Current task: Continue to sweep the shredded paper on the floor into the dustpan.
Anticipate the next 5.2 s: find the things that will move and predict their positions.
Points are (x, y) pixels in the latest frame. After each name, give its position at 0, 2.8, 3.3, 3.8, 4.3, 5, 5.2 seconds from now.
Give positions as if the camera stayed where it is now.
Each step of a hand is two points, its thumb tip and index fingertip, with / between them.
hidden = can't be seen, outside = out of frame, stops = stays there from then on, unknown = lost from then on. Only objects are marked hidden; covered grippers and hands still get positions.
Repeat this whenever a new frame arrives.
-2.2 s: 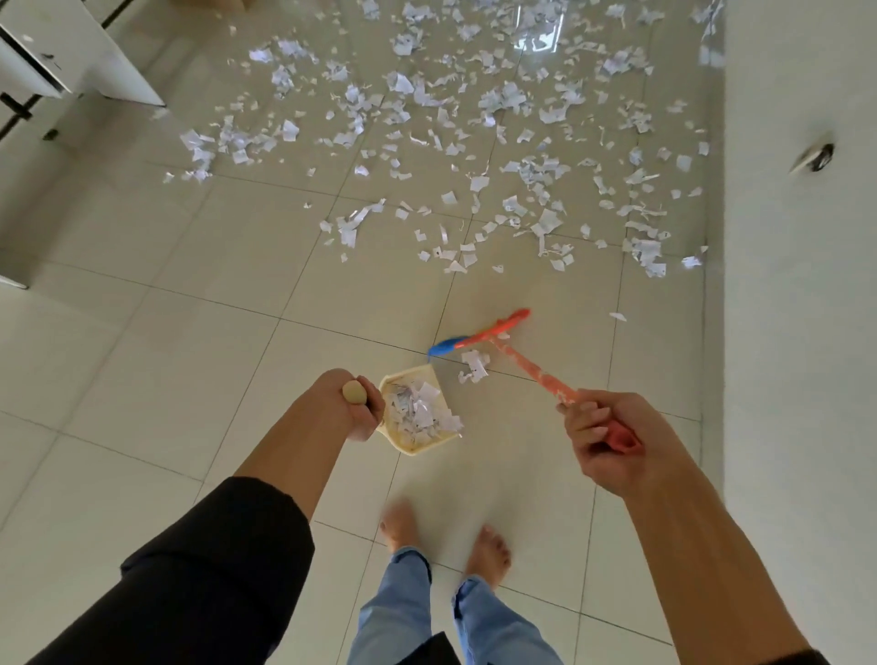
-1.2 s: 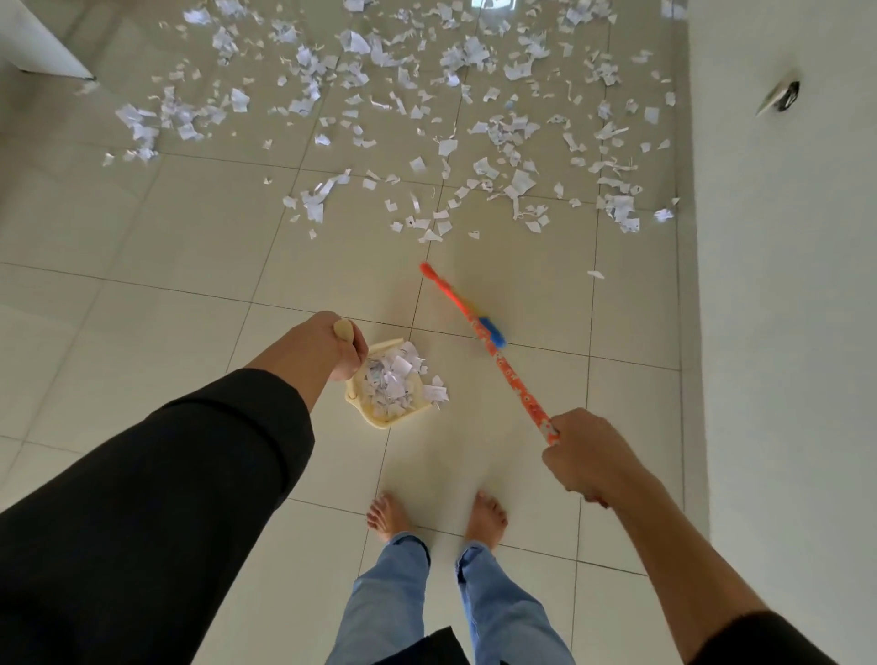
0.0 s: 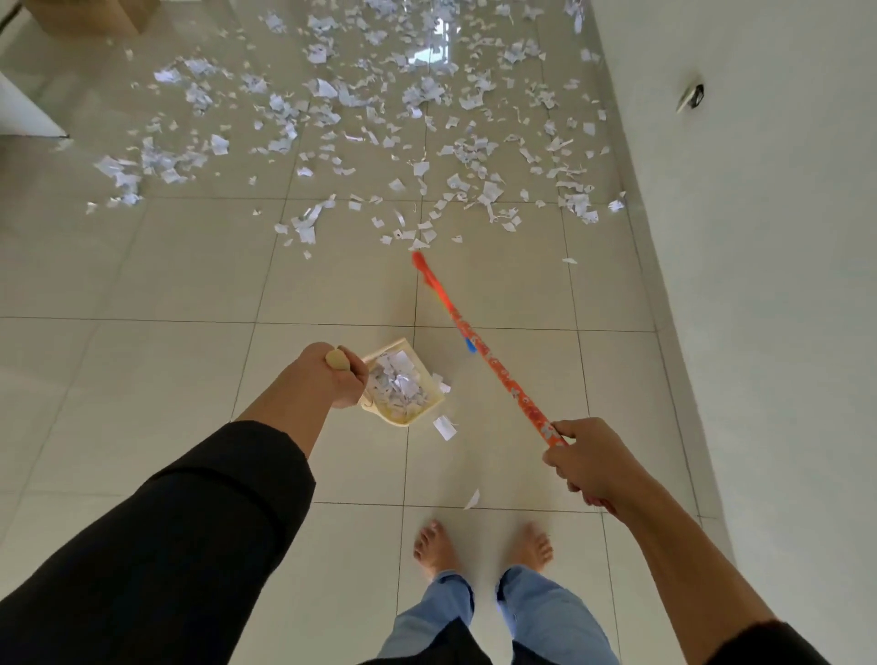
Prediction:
orange broom with multicolored bristles: (491, 362) (527, 632) (524, 611) (513, 638) outside (477, 646) outside
right hand: (553, 456)/(542, 442) outside outside outside outside outside outside

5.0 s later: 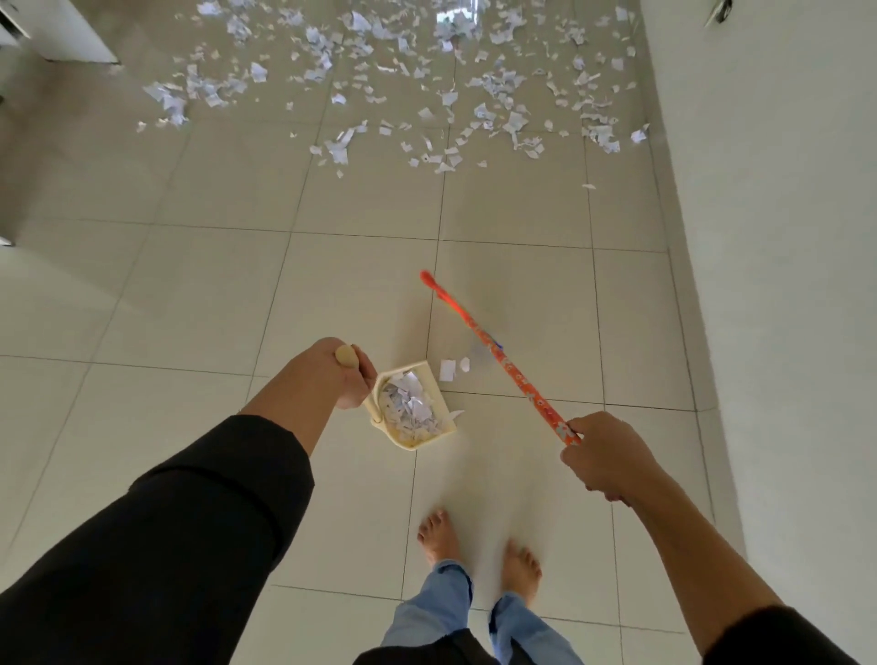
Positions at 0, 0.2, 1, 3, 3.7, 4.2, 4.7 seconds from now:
orange broom with multicolored bristles: (496, 354) (492, 389) (495, 407) (399, 444) (337, 471) (361, 472) (277, 545)
right hand: (579, 455)/(568, 449) (584, 473)/(575, 467) (595, 517)/(580, 487) (503, 475)/(492, 478) (459, 509)/(453, 515) (478, 513)/(477, 515) (393, 575)/(387, 585)

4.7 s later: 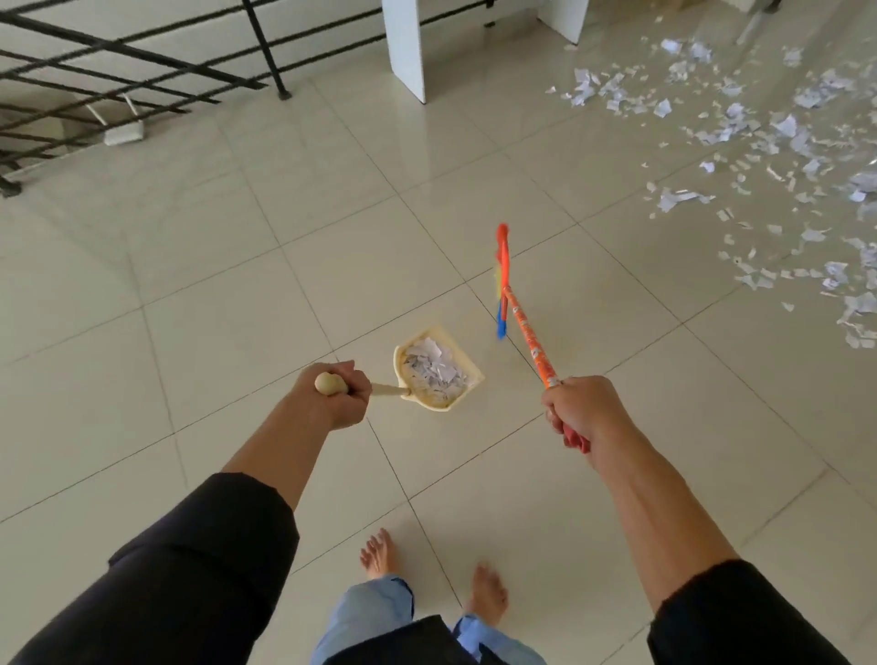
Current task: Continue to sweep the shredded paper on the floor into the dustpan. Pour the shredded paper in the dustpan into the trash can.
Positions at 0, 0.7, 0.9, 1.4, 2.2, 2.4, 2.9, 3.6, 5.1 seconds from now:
cream long-handled dustpan: (430, 372) outside outside outside hidden hidden hidden hidden hidden
orange broom with multicolored bristles: (521, 322) (23, 282) outside outside outside hidden hidden hidden hidden
bunch of shredded white paper: (434, 369) (112, 353) outside outside outside outside outside outside outside
left hand: (353, 363)/(345, 358) outside outside outside unknown
right hand: (554, 407)/(547, 407) (96, 354)/(84, 361) outside outside outside outside unknown

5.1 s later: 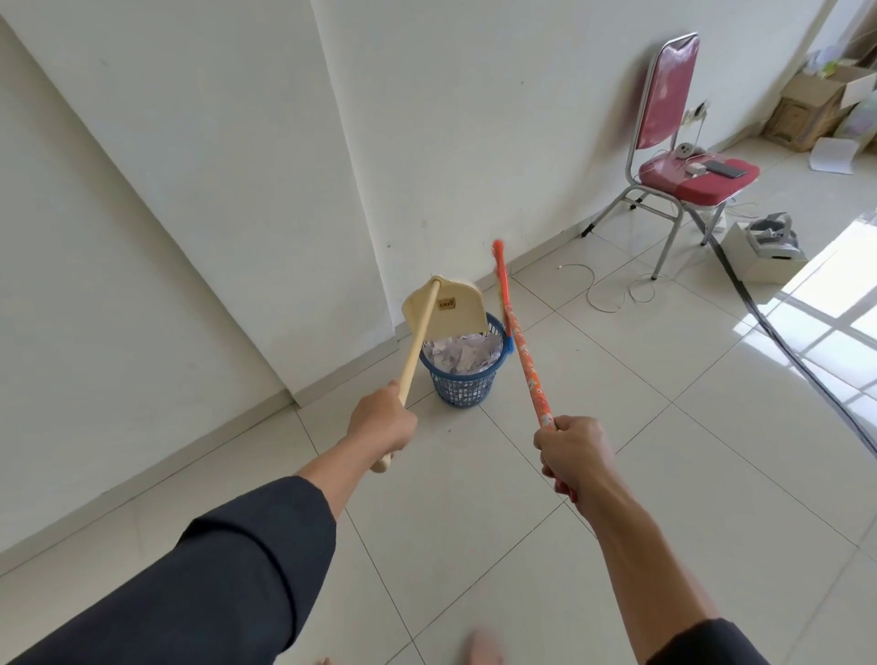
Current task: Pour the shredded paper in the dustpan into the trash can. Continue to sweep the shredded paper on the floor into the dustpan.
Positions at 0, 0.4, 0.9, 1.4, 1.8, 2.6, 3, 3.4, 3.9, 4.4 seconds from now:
cream long-handled dustpan: (441, 311) (305, 329) outside outside hidden hidden hidden hidden hidden hidden
orange broom with multicolored bristles: (519, 343) (404, 336) outside outside hidden hidden hidden hidden hidden hidden
left hand: (387, 417)/(398, 389) (281, 416)/(274, 415) outside unknown
right hand: (548, 444)/(535, 445) (428, 455)/(417, 458) outside outside unknown

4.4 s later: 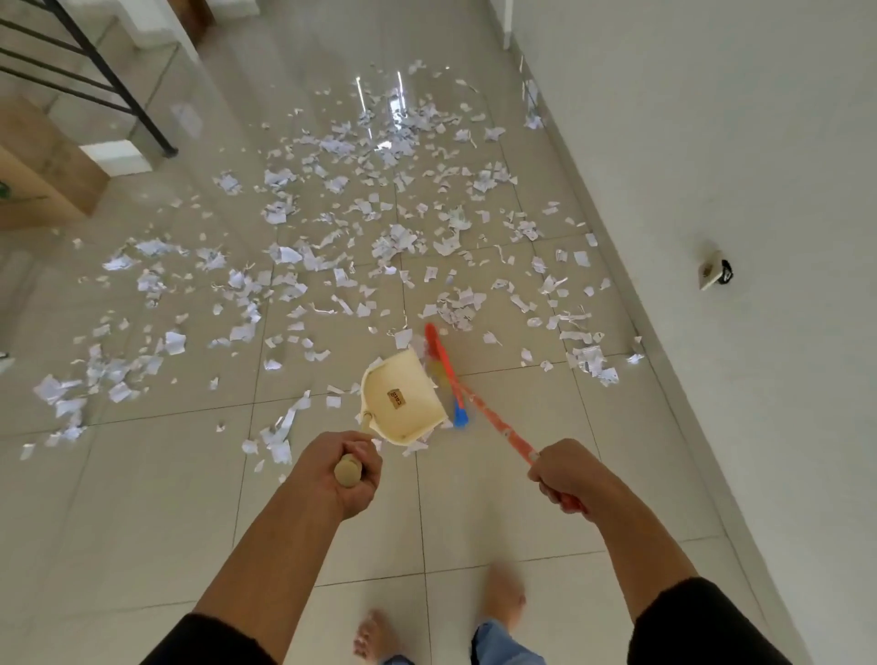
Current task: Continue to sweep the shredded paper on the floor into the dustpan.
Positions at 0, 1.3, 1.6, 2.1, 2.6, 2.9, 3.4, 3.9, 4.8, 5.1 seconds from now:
cream long-handled dustpan: (400, 398) (255, 351) (225, 362) (157, 374) (32, 428) (45, 444) (80, 427) (100, 423) (169, 348) (196, 333)
orange broom with multicolored bristles: (476, 402) (368, 378) (365, 409) (287, 354) (134, 411) (201, 373) (160, 380) (166, 366) (253, 295) (274, 268)
pile of white paper scraps: (428, 411) (308, 390) (291, 367) (223, 339) (213, 330) (233, 313) (261, 300) (261, 300) (261, 300) (281, 287)
left hand: (373, 441)/(364, 437) (233, 379)/(224, 372) (215, 392)/(216, 383) (166, 392)/(164, 383) (86, 448)/(68, 440) (99, 451)/(86, 444) (108, 435)/(97, 431) (97, 439)/(93, 437) (162, 369)/(159, 365) (200, 349)/(195, 346)
right hand: (540, 478)/(538, 485) (422, 445)/(419, 453) (361, 482)/(362, 484) (319, 429)/(313, 433) (225, 427)/(230, 435) (270, 381)/(266, 388) (247, 359)/(244, 366) (249, 355)/(258, 365) (298, 314)/(291, 317) (319, 292)/(312, 291)

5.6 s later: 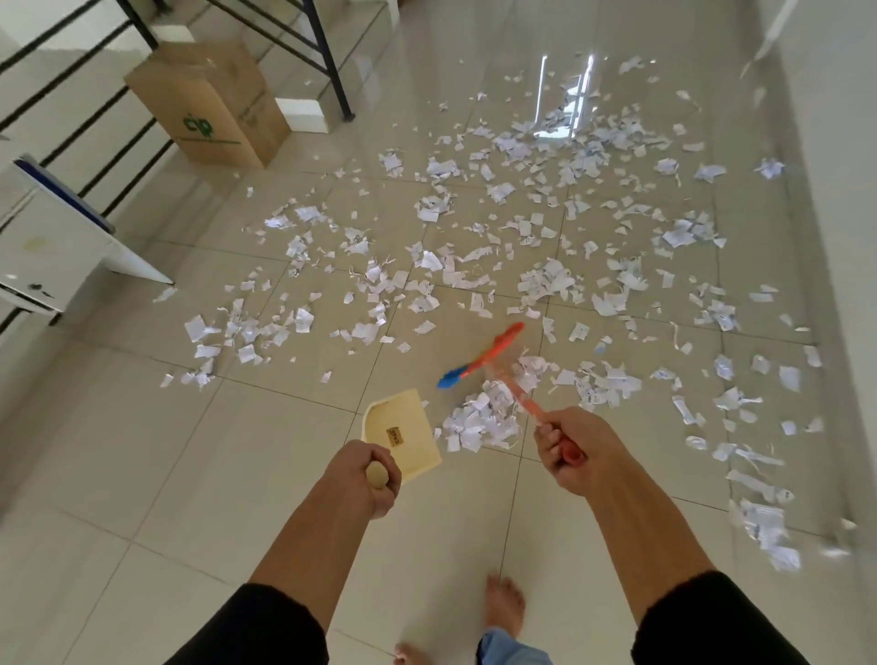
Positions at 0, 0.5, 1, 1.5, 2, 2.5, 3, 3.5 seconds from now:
cream long-handled dustpan: (399, 435) (378, 437) (303, 477) (341, 467) (356, 465) (361, 468) (334, 480) (313, 479)
orange broom with multicolored bristles: (504, 380) (481, 386) (423, 452) (464, 407) (491, 427) (487, 483) (477, 415) (447, 421)
pile of white paper scraps: (486, 413) (471, 420) (447, 421) (441, 430) (418, 443) (430, 446) (409, 449) (389, 445)
left hand: (391, 467)/(387, 448) (360, 456)/(359, 442) (291, 488)/(294, 476) (313, 486)/(322, 471) (343, 474)/(346, 463) (345, 479)/(351, 469) (312, 490)/(317, 480) (293, 487)/(292, 481)
right hand: (541, 428)/(532, 415) (519, 464)/(513, 462) (482, 541)/(481, 548) (484, 475)/(480, 474) (538, 556)/(533, 555) (530, 585)/(537, 594) (502, 483)/(500, 488) (488, 504)/(487, 502)

